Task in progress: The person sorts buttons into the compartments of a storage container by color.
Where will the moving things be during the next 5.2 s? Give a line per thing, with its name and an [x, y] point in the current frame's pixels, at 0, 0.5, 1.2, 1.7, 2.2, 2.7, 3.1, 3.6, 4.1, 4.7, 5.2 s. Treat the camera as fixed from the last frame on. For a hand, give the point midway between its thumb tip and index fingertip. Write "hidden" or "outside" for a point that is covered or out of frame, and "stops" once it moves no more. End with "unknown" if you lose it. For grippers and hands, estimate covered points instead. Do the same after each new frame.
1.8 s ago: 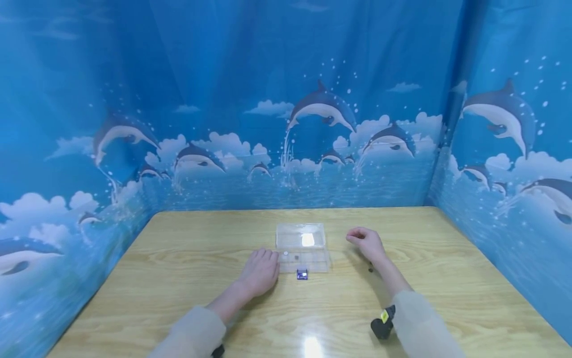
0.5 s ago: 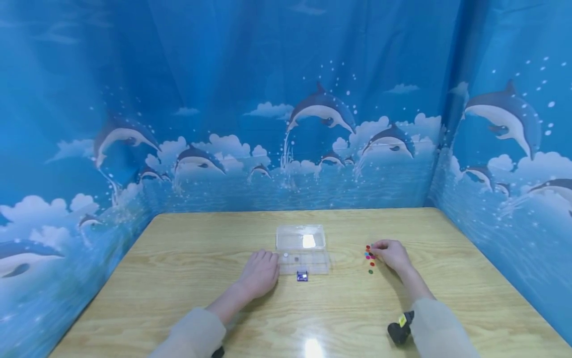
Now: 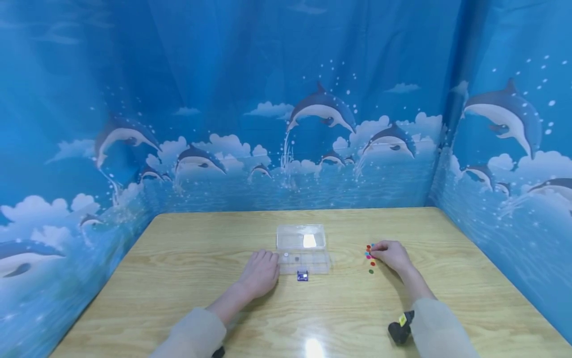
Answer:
black button: [370, 253] [370, 253] [369, 253] [370, 252] [371, 249] [368, 244] [362, 240] [352, 239] [337, 237] [318, 238] [307, 240]
right hand: [372, 253] [372, 255] [370, 255] [371, 253] [373, 248] [370, 245] [364, 241] [354, 239] [337, 237] [319, 238] [308, 240]

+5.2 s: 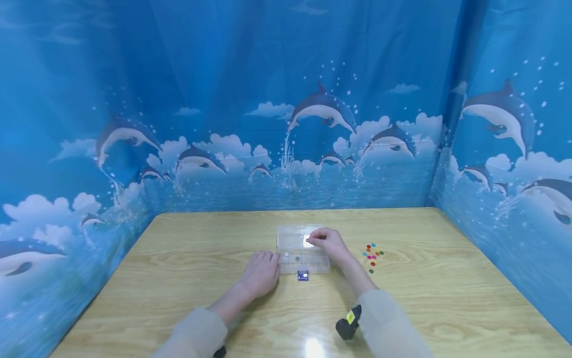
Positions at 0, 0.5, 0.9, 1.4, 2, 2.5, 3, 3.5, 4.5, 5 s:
black button: [307, 240] [301, 242] [298, 244] [297, 254] stops
right hand: [308, 240] [302, 242] [298, 245] [298, 244] [314, 239] [335, 239] [356, 234] [370, 234] [374, 243] [375, 244]

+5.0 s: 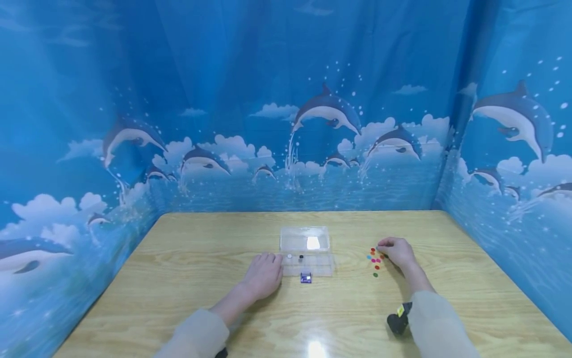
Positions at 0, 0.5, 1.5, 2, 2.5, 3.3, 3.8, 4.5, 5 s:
light blue button: [378, 249] [377, 248] [376, 248] [374, 243] [368, 237] [338, 237] [326, 240] [315, 249] [312, 259]
right hand: [379, 247] [379, 249] [378, 250] [376, 245] [369, 239] [339, 238] [327, 242] [316, 250] [314, 253]

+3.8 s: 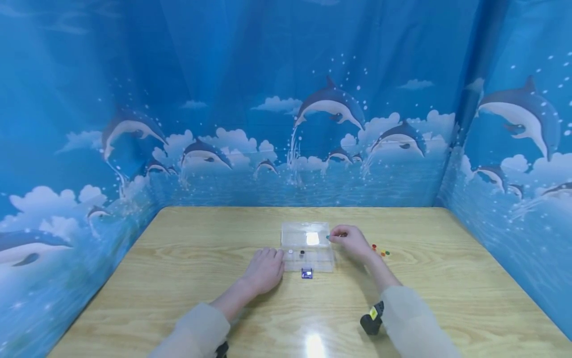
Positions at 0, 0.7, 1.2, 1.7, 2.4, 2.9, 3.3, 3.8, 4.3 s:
light blue button: [328, 237] [317, 245] [313, 255] stops
right hand: [329, 238] [318, 246] [315, 250] [321, 245] [345, 242] [361, 243] [369, 246] [371, 252] [371, 254]

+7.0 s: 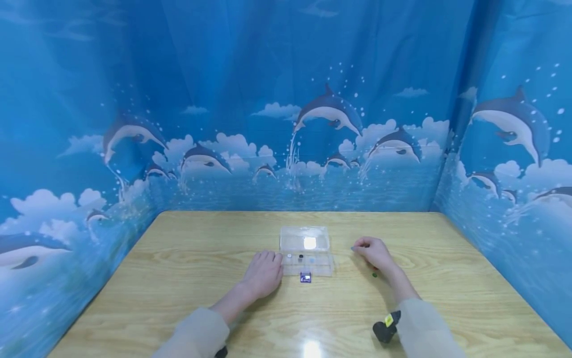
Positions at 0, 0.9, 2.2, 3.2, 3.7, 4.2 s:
light blue button: [353, 248] [339, 244] [318, 248] [312, 260] stops
right hand: [354, 248] [339, 244] [319, 248] [316, 249] [328, 247] [348, 245]

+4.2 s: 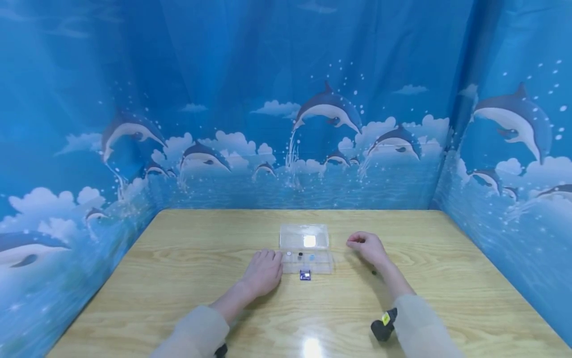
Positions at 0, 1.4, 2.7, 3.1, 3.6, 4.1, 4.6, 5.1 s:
dark red button: [372, 247] [372, 247] [371, 249] [372, 248] [373, 246] [367, 242] [354, 240] [344, 240]
right hand: [348, 242] [374, 245] [373, 250] [373, 250] [374, 248] [368, 243] [356, 240] [345, 241]

